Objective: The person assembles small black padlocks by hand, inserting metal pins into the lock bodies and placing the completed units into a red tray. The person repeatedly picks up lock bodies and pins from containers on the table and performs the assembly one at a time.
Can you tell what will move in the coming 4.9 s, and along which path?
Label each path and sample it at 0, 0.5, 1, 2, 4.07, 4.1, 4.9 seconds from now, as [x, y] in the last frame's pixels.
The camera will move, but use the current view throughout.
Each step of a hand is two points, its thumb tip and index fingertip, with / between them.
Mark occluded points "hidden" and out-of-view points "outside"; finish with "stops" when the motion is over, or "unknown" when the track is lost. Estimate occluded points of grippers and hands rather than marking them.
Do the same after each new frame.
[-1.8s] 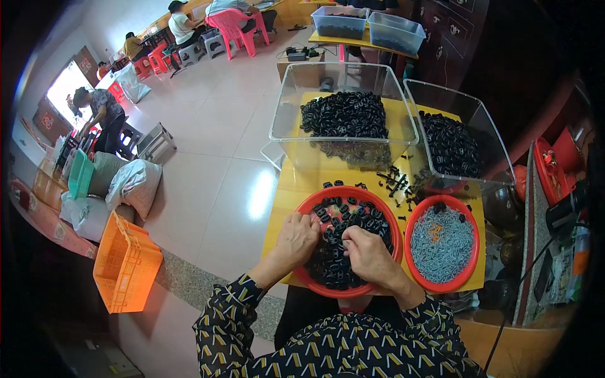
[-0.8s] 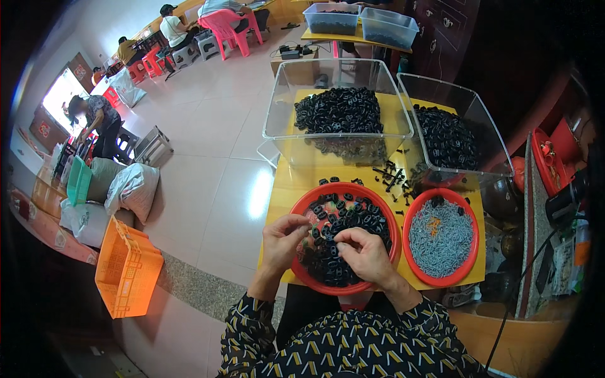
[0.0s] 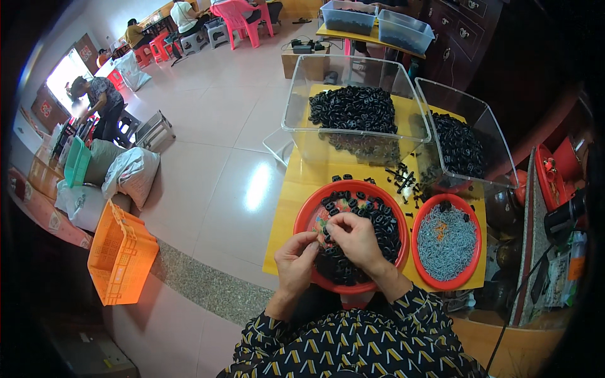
small black lock body: [328, 227] [347, 247] [352, 260] [353, 263] [354, 259] [354, 259] [352, 266]
thin metal pin: [320, 237] [335, 252] [348, 259] hidden hidden hidden hidden
left hand: [317, 243]/[317, 235] [332, 252]/[333, 248] [342, 258]/[346, 258] [349, 262]/[350, 265] [348, 266]/[350, 256] [348, 266]/[350, 256] [344, 272]/[347, 256]
right hand: [328, 227]/[329, 228] [349, 245]/[349, 246] [356, 259]/[355, 255] [356, 264]/[356, 264] [360, 258]/[356, 252] [359, 258]/[355, 253] [360, 266]/[361, 262]

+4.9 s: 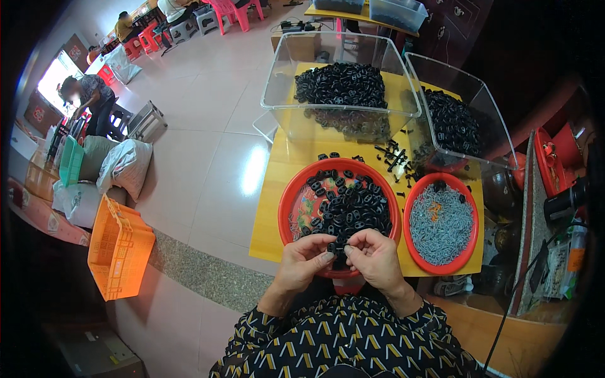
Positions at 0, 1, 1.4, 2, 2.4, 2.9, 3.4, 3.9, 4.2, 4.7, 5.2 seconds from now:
left hand: [331, 256]/[334, 239] [339, 261]/[342, 246] [340, 257]/[344, 241] [335, 262]/[334, 238] [315, 257]/[312, 242] [314, 259]/[313, 245] unknown
right hand: [347, 249]/[348, 245] [347, 254]/[345, 251] [345, 252]/[347, 250] [342, 250]/[342, 253] [420, 154]/[414, 151] [371, 192]/[361, 189] [359, 195]/[343, 191] [352, 212]/[337, 211] [362, 189]/[348, 183] [358, 203]/[351, 200] [352, 203]/[349, 198]

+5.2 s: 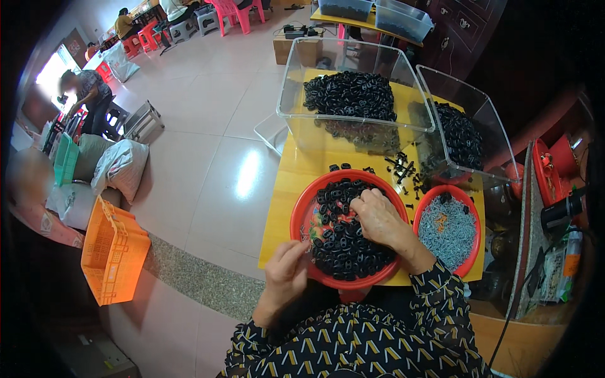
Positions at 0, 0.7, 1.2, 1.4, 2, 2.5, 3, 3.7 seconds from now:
small black lock body: hidden hidden hidden [355, 252] [344, 259] [347, 262] [347, 266] [350, 260]
left hand: [309, 256]/[308, 245] [310, 237]/[311, 231] [318, 238]/[319, 236] [344, 260]/[341, 260] [339, 258]/[342, 256] [335, 259]/[339, 257] [338, 262]/[342, 260] [347, 257]/[349, 255]
right hand: [362, 215]/[360, 210] [374, 259]/[372, 251] [374, 248]/[371, 243] [361, 250]/[354, 242] [349, 258]/[345, 254] [350, 263]/[351, 257] [350, 266]/[353, 263] [353, 257]/[355, 254]

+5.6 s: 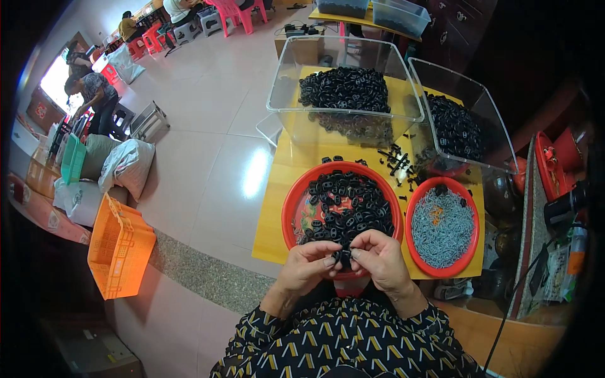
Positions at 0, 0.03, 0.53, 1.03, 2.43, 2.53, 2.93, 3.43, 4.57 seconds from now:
left hand: [330, 259]/[336, 243] [331, 260]/[336, 244] [333, 264]/[335, 248] [336, 266]/[340, 250] [343, 264]/[345, 250] [343, 262]/[345, 247] [341, 260]/[343, 244] [343, 266]/[344, 250] [349, 273]/[349, 256]
right hand: [353, 252]/[353, 246] [354, 253]/[354, 247] [350, 258]/[351, 253] [350, 261]/[350, 255] [345, 258]/[349, 258] [345, 256]/[349, 256] [357, 249]/[351, 251] [352, 259]/[350, 257] [355, 265]/[354, 263]

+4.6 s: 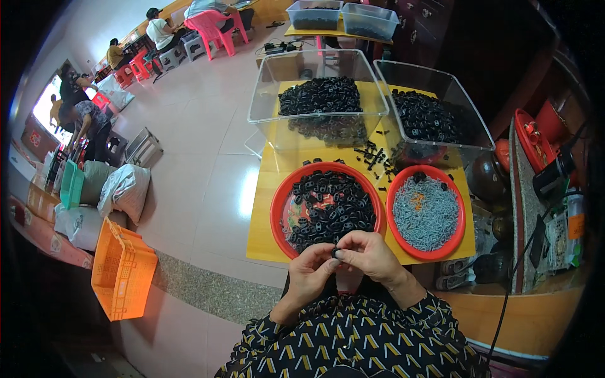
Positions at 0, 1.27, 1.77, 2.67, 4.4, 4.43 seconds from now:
left hand: [336, 262]/[334, 246] [52, 297]/[34, 185] [287, 241]/[286, 238] [292, 224]/[291, 218] stops
right hand: [338, 252]/[338, 251] [341, 219]/[339, 215] [314, 237]/[310, 229] [332, 223]/[331, 218] [326, 193]/[330, 188] [325, 195]/[330, 190]

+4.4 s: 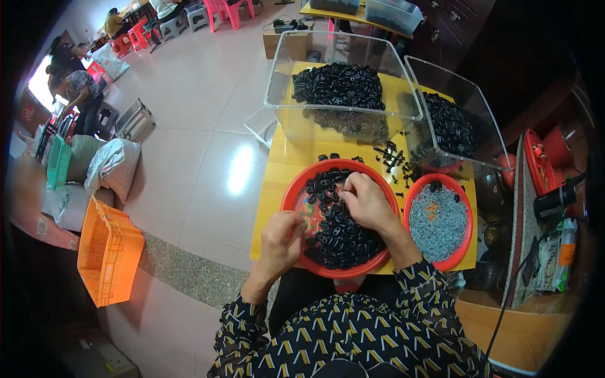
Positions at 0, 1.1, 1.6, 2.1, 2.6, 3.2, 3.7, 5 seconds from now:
small black lock body: [340, 189] [340, 245] [340, 246] [342, 248] [341, 244] [401, 195] hidden hidden
left hand: [302, 228]/[302, 224] [331, 245]/[337, 242] [329, 245]/[336, 243] [332, 247]/[337, 247] [331, 245]/[337, 245] [320, 249]/[326, 242] [307, 247]/[309, 245] [306, 249]/[308, 249]
right hand: [342, 196]/[348, 192] [349, 241]/[344, 240] [346, 247]/[342, 237] [345, 253]/[340, 242] [346, 248]/[342, 236] [407, 200]/[408, 190] [381, 204]/[374, 197] [345, 203]/[347, 199]

